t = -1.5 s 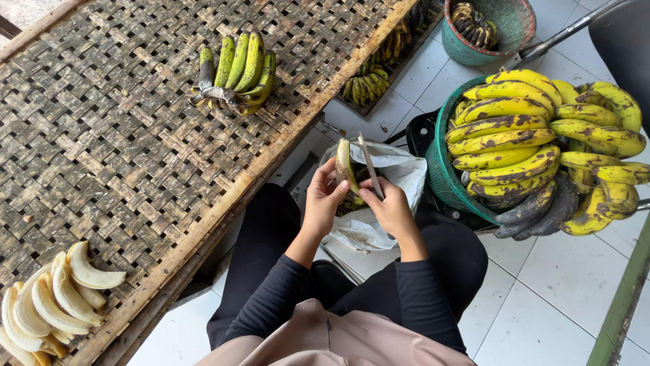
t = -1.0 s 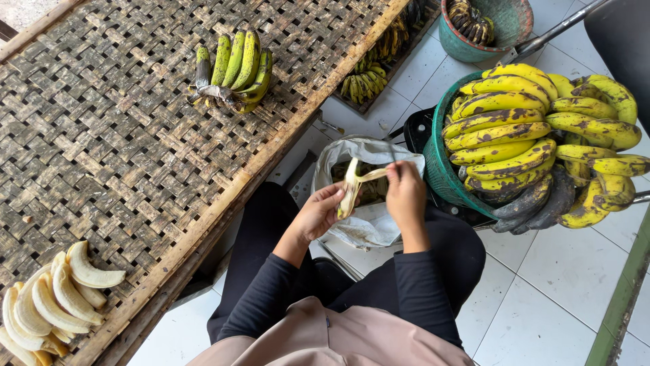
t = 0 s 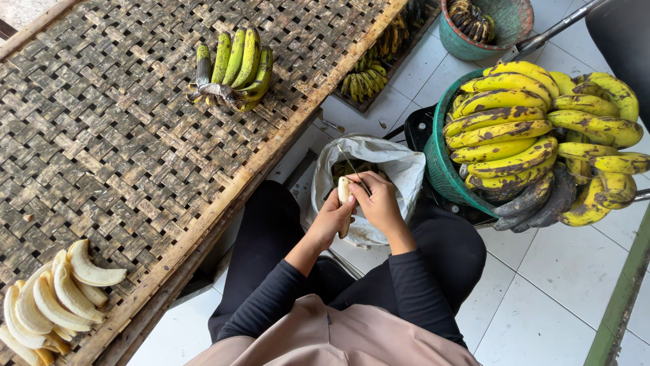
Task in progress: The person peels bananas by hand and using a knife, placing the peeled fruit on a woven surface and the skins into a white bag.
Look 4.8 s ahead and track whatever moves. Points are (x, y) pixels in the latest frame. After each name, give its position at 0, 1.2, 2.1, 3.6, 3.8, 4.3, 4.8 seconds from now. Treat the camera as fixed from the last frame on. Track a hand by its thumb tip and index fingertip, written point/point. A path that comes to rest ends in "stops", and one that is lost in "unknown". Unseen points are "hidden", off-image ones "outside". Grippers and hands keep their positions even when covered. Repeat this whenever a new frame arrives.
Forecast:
knife with grey handle: (359, 178) (379, 176) (389, 177) (361, 171) (361, 174) (378, 165) (384, 170)
small bruised banana: (344, 201) (344, 180) (341, 176) (343, 179) (344, 180) (342, 186) (361, 185)
left hand: (353, 195)/(357, 193) (338, 174)/(356, 174) (333, 177)/(345, 166) (333, 172)/(341, 167) (337, 177)/(346, 168) (348, 202)/(348, 171) (360, 211)/(359, 168)
right hand: (351, 184)/(349, 178) (362, 174)/(360, 174) (375, 168)/(374, 166) (360, 183)/(359, 181) (361, 183)/(361, 180) (377, 167)/(376, 168) (365, 173)/(366, 176)

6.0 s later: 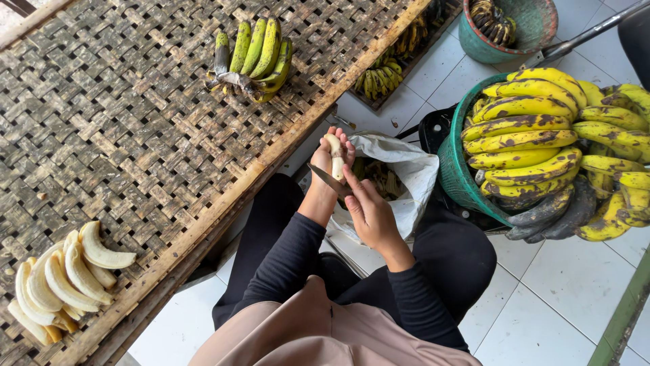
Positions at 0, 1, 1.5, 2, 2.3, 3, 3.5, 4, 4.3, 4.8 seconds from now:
knife with grey handle: (336, 185) (336, 186) (334, 181) (333, 168) (334, 164) (335, 153) (350, 155) (393, 150) (390, 154) (402, 154)
small bruised banana: (336, 158) (330, 151) (336, 154) (341, 164) (344, 171) (347, 180) (335, 188) (170, 208) (155, 216) (131, 229)
left hand: (321, 139)/(334, 129) (312, 125)/(324, 114) (320, 126)/(335, 114) (328, 136)/(343, 126) (332, 144)/(347, 134) (334, 155)/(349, 142) (328, 164)/(344, 149) (151, 182)/(156, 163) (122, 203)/(92, 194) (299, 100)/(300, 70)
right hand: (348, 197)/(347, 167) (346, 196)/(341, 168) (348, 194)/(346, 164) (349, 190)/(350, 160) (352, 188)/(353, 158) (355, 182)/(354, 155) (372, 180)/(363, 154) (392, 175)/(401, 152) (388, 174)/(398, 151) (397, 173)/(409, 151)

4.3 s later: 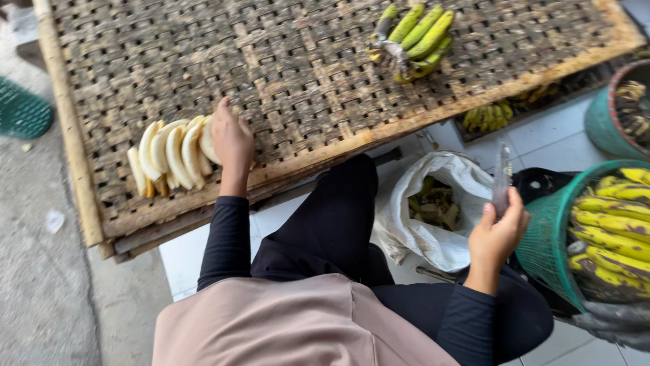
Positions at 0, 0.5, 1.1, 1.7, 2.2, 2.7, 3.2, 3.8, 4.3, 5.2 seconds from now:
knife with grey handle: (502, 188) (515, 194) (508, 196) (508, 217) (487, 200) (477, 201) (477, 197) (490, 214) (477, 209) (474, 195)
small bruised banana: (266, 140) (241, 142) stops
small yellow-green banana: (433, 56) (433, 56) (443, 41) (441, 66) (467, 190) (469, 189) (469, 187) (467, 201) (459, 191) (453, 204)
left hand: (243, 117)/(226, 98) (437, 99)/(458, 72) (424, 63)/(436, 34) (436, 91)/(438, 80) (459, 202)/(474, 177) (458, 196)/(478, 174) (456, 195)/(478, 174) (455, 197)/(480, 190) (454, 197)/(464, 171) (455, 205)/(458, 178)
right hand: (488, 206)/(513, 189) (499, 209)/(526, 195) (496, 211)/(521, 197) (513, 211)/(519, 195) (485, 212)/(491, 188) (474, 214)/(490, 188) (475, 212)/(490, 188) (504, 212)/(481, 207) (491, 201)/(473, 202) (455, 208)/(457, 206)

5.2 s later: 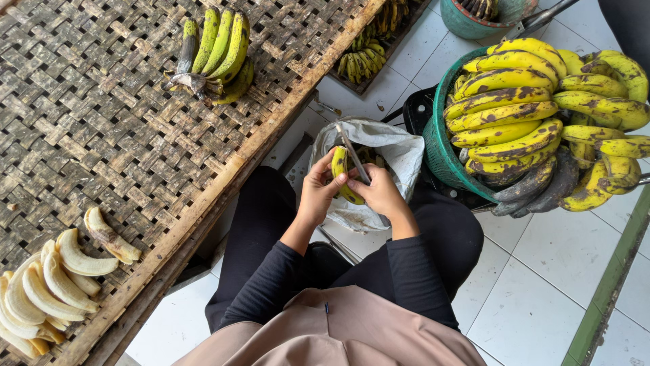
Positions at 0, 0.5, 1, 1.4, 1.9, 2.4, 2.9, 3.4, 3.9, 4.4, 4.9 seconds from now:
knife with grey handle: (354, 158) (405, 139) (363, 146) (375, 141) (365, 155) (402, 160) (359, 158) (419, 142) (386, 143) (361, 164) (353, 197)
small yellow-green banana: (342, 176) (334, 183) (346, 186) (349, 189) (352, 188) (303, 148) (328, 170) (347, 189) (342, 173) (355, 176) (340, 151)
left hand: (346, 175)/(337, 149) (334, 172)/(335, 162) (352, 181)/(343, 164) (351, 176)/(352, 166) (353, 176)/(353, 163) (281, 148)/(279, 134) (307, 153)/(322, 152) (353, 183)/(359, 173) (341, 173)/(338, 155) (341, 166)/(353, 163) (319, 120)/(335, 111)
right hand: (345, 179)/(348, 175) (387, 158)/(390, 158) (356, 166)/(359, 159) (367, 162)/(370, 153) (360, 163)/(357, 163) (392, 155)/(390, 156) (348, 172)/(350, 172) (402, 147)/(402, 149) (374, 165)/(378, 154) (352, 185)/(360, 171) (360, 204)/(359, 177)

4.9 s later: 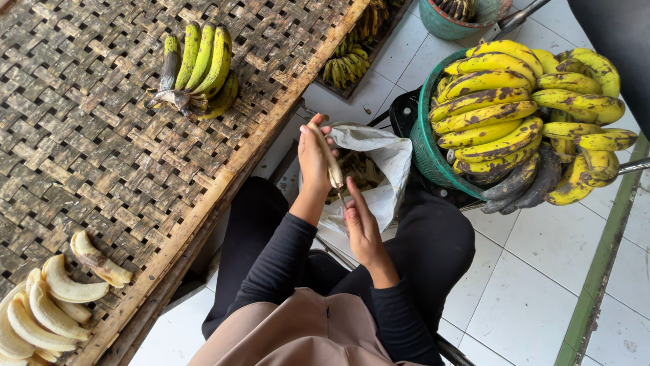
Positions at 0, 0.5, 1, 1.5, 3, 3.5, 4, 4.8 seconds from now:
knife with grey handle: (342, 201) (338, 190) (368, 199) (344, 207) (367, 185) (359, 191) (362, 197) (364, 194)
small yellow-green banana: (328, 156) (323, 151) (304, 159) (309, 168) (351, 142) (321, 166) (339, 159) (333, 178)
left hand: (305, 125)/(321, 116) (301, 117)/(318, 105) (277, 132)/(292, 120) (285, 140)/(298, 129) (330, 101)/(344, 90) (343, 146)/(326, 124) (363, 148)/(341, 124) (349, 151)/(348, 151)
right hand: (349, 209)/(348, 181) (344, 207)/(342, 180) (365, 186)/(373, 170) (347, 199)/(338, 204) (377, 193)/(359, 188) (374, 184)/(350, 197) (375, 183)/(355, 201) (375, 183)/(360, 180)

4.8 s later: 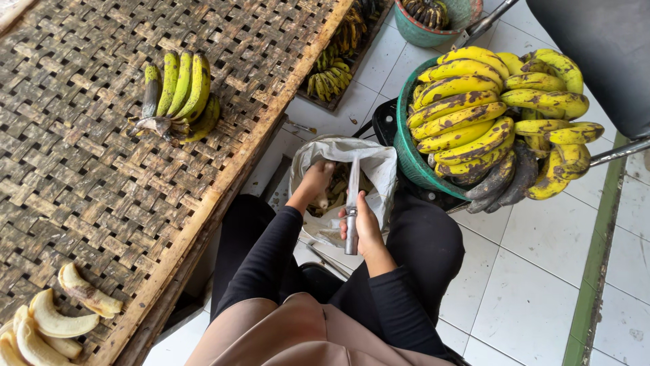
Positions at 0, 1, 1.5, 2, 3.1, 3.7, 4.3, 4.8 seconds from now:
knife with grey handle: (352, 205) (315, 201) (319, 200) (319, 185) (313, 163) (337, 174) (362, 171) (362, 173)
small yellow-green banana: (322, 191) (296, 173) (299, 171) (313, 174) (328, 195) (313, 198) (47, 269) (62, 297)
left hand: (335, 164)/(335, 164) (267, 145)/(279, 131) (271, 140)/(285, 128) (285, 144)/(301, 133) (308, 164)/(328, 159) (299, 174)/(319, 165) (52, 270)/(32, 268) (179, 119)/(156, 94)
right hand: (362, 194)/(347, 193) (327, 217)/(319, 192) (328, 215)/(320, 191) (329, 210)/(324, 186) (331, 198)/(330, 175) (349, 197)/(359, 172) (365, 197)/(382, 172) (363, 197)/(381, 174)

